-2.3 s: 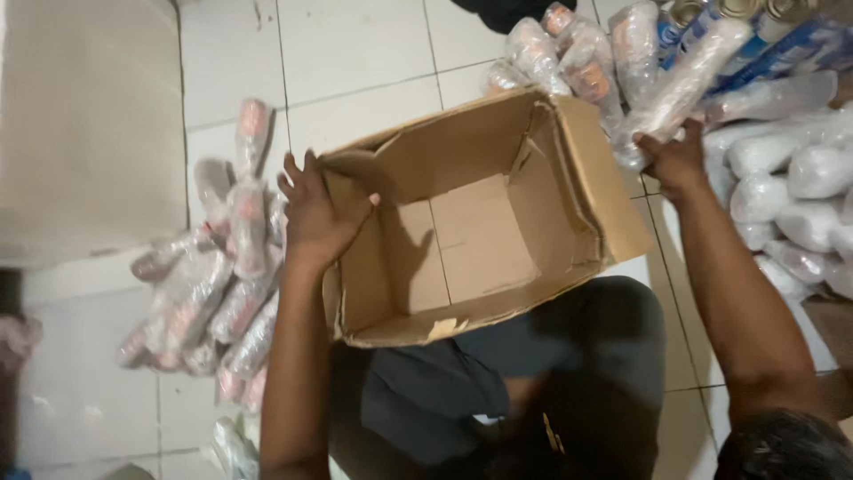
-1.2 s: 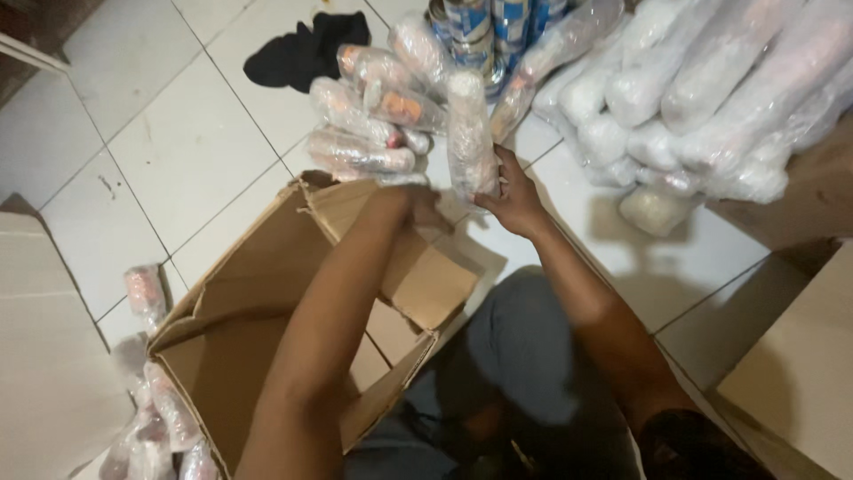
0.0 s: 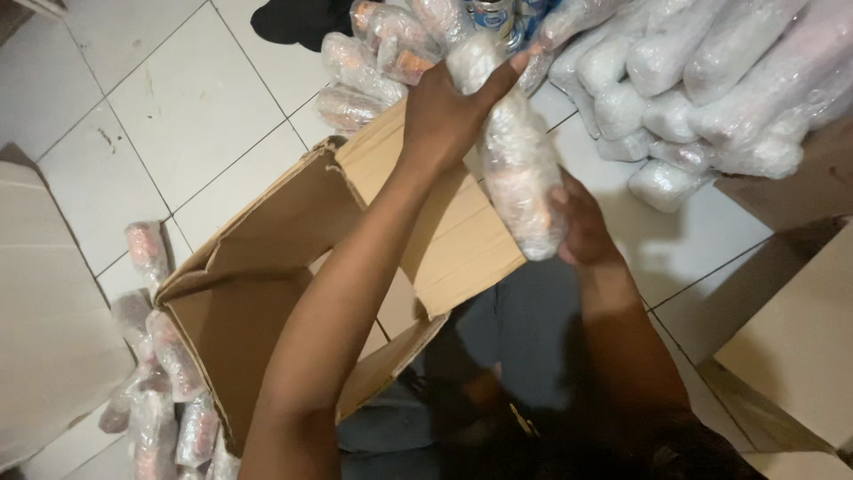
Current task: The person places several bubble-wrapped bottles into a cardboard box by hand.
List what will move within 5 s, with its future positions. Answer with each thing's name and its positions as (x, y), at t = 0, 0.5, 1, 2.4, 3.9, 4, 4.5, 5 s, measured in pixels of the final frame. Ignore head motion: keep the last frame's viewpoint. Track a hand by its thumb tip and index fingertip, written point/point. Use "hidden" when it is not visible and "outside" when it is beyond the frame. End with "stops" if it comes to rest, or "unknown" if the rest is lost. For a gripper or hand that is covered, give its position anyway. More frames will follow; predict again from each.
open cardboard box: (327, 293) (311, 299) (290, 324) stops
bubble-wrapped bottle with red and orange label: (513, 149) (641, 132) (351, 294) (215, 346) (245, 326) (248, 328) (238, 338) (231, 348)
left hand: (523, 67)/(496, 96) (483, 245)/(492, 210) (301, 276)/(345, 230) (149, 380)/(189, 314) (151, 361)/(185, 296) (159, 354)/(194, 290) (130, 364)/(175, 324) (151, 346)/(190, 311)
right hand: (552, 197)/(518, 169) (679, 243)/(600, 182) (405, 355)/(320, 312) (272, 373)/(255, 330) (322, 355)/(323, 326) (316, 360)/(317, 330) (321, 367)/(309, 314) (291, 376)/(272, 336)

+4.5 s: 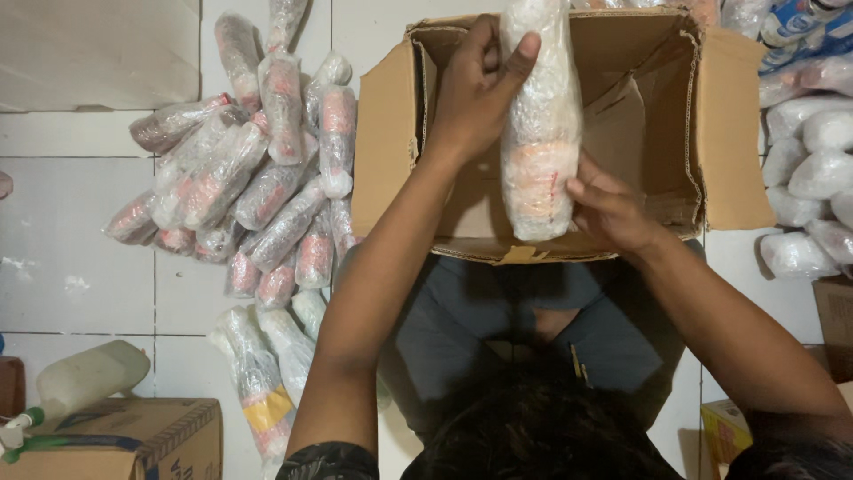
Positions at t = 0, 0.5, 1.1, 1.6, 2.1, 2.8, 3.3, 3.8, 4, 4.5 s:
bubble-wrapped bottle with red and orange label: (540, 113) (539, 116) (545, 114) (554, 123) (561, 124) (564, 123) (564, 123) (582, 116) (586, 116) (589, 121)
left hand: (537, 46)/(531, 50) (520, 51)/(523, 52) (536, 188)/(529, 100) (536, 206)/(547, 108) (564, 206)/(523, 76) (557, 224)/(524, 87) (553, 212)/(525, 81) (564, 205)/(546, 76) (563, 204)/(555, 70) (585, 198)/(558, 74)
right hand: (568, 196)/(545, 148) (571, 181)/(560, 137) (576, 183)/(589, 123) (576, 196)/(591, 135) (563, 206)/(592, 134) (574, 215)/(605, 140) (576, 214)/(606, 130) (587, 205)/(630, 125) (589, 204)/(634, 125) (607, 202)/(619, 130)

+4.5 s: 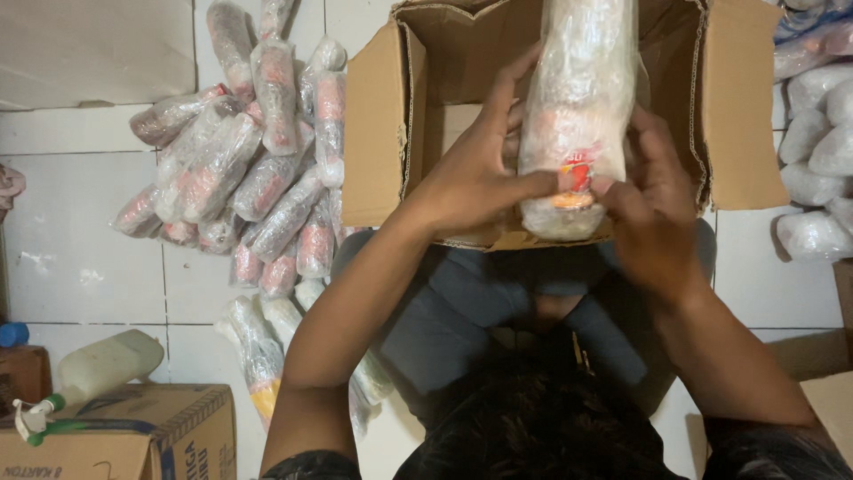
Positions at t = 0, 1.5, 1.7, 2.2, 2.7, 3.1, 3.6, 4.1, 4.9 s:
bubble-wrapped bottle with red and orange label: (580, 104) (567, 92) (566, 94) (576, 102) (577, 105) (573, 112) (574, 115) (576, 115) (561, 101)
left hand: (573, 187)/(546, 53) (569, 176)/(528, 69) (571, 176)/(528, 72) (565, 188)/(542, 82) (557, 190)/(544, 86) (558, 190)/(543, 107) (560, 181)/(551, 106) (561, 176)/(552, 116) (548, 192)/(534, 78)
right hand: (600, 190)/(615, 112) (584, 179)/(611, 131) (606, 178)/(611, 130) (618, 183)/(619, 143) (622, 190)/(628, 153) (616, 189)/(621, 156) (614, 189)/(622, 162) (616, 191)/(623, 160) (590, 180)/(607, 143)

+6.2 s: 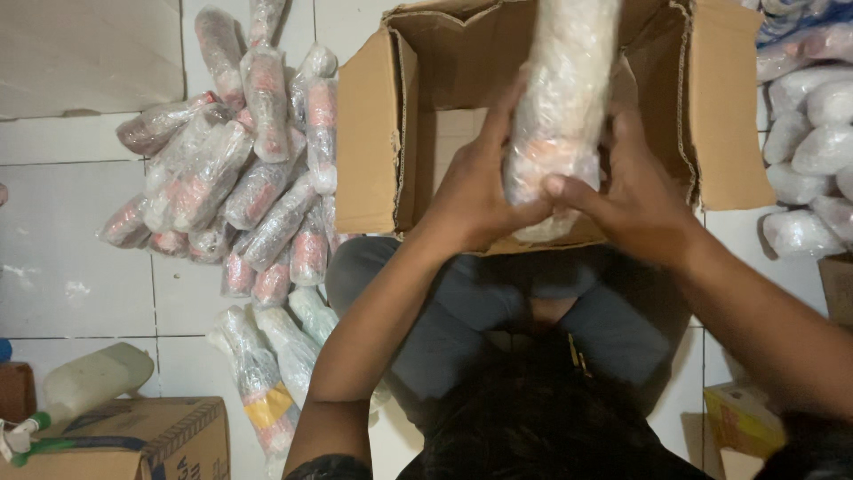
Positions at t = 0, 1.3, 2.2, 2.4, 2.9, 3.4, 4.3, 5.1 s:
open cardboard box: (546, 127) (532, 128) (543, 120) (576, 117) (547, 133) (503, 128) (509, 139) (509, 139)
bubble-wrapped bottle with red and orange label: (562, 101) hidden (427, 171) stops
bubble-wrapped bottle with orange label: hidden hidden hidden (695, 0) (695, 0) (695, 0) outside (764, 31)
left hand: (568, 206)/(526, 78) (414, 132)/(390, 37) (428, 109)/(403, 30) (465, 103)/(466, 15) (731, 50)/(742, 23) (609, 82)/(606, 60) outside (738, 45)/outside
right hand: (551, 192)/(586, 113) (414, 173)/(420, 152) (547, 168)/(541, 124) (694, 144)/(685, 100) (707, 129)/(703, 104) (644, 138)/(627, 114) (713, 7)/outside (819, 73)/(848, 3)

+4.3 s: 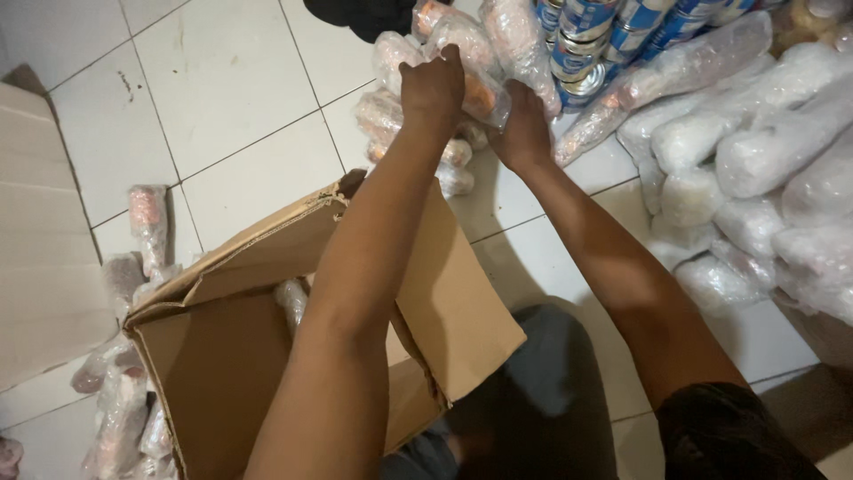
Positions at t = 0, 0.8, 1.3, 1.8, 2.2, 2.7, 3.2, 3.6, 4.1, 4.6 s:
open cardboard box: (293, 340) (293, 340) (293, 340) (293, 340) (293, 340) (293, 340) (328, 343) (316, 350) stops
bubble-wrapped bottle with orange label: (477, 91) (540, 124) (578, 153) (417, 250) (346, 281) (307, 301) (363, 318) (357, 310) (362, 307) (355, 312)
left hand: (447, 116)/(446, 48) (483, 182)/(535, 75) (524, 350)/(482, 275) outside/(335, 382) outside/(272, 409) outside/(262, 406) (200, 432)/(150, 388) (180, 449)/(129, 400) (187, 444)/(131, 397) (183, 441)/(129, 398)
right hand: (477, 125)/(503, 68) (573, 182)/(569, 106) (668, 190)/outside (390, 408)/(365, 312) (288, 432)/(275, 343) (227, 432)/(233, 360) (322, 380)/(346, 330) (318, 361)/(340, 337) (321, 356)/(355, 320) (320, 350)/(339, 346)

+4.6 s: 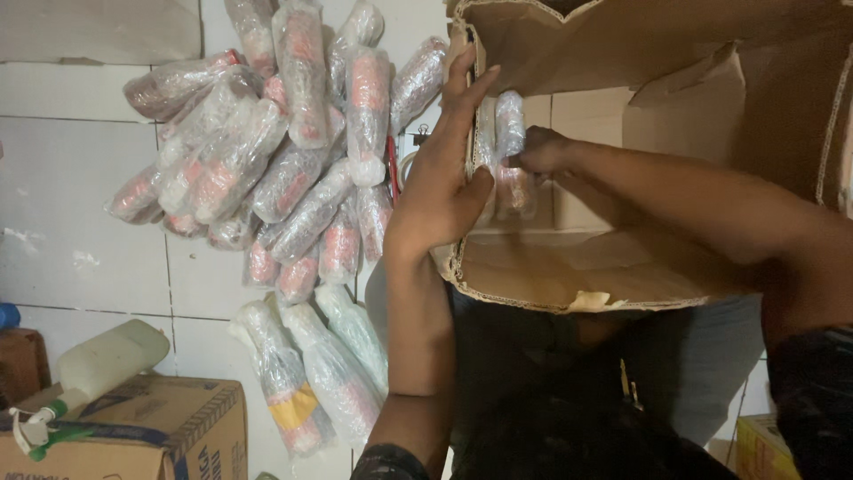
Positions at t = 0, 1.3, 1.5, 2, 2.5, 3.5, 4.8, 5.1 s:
open cardboard box: (642, 149) (642, 141) (641, 143) (645, 141) (645, 141) (641, 143) (644, 149) (695, 151)
bubble-wrapped bottle with orange label: (513, 155) (518, 99) (517, 100) (512, 96) (511, 145) (509, 152) (521, 167) (521, 167)
left hand: (474, 179)/(498, 80) (473, 187)/(493, 81) (471, 186)/(494, 81) (471, 187)/(493, 81) (471, 187)/(494, 78) (468, 184)/(493, 77) (506, 172)/(509, 78) (606, 187)/(617, 77)
right hand: (498, 172)/(523, 176) (500, 135)/(535, 70) (499, 133)/(529, 76) (493, 135)/(512, 103) (495, 174)/(532, 187) (490, 167)/(497, 165) (561, 214)/(556, 176) (792, 216)/(782, 149)

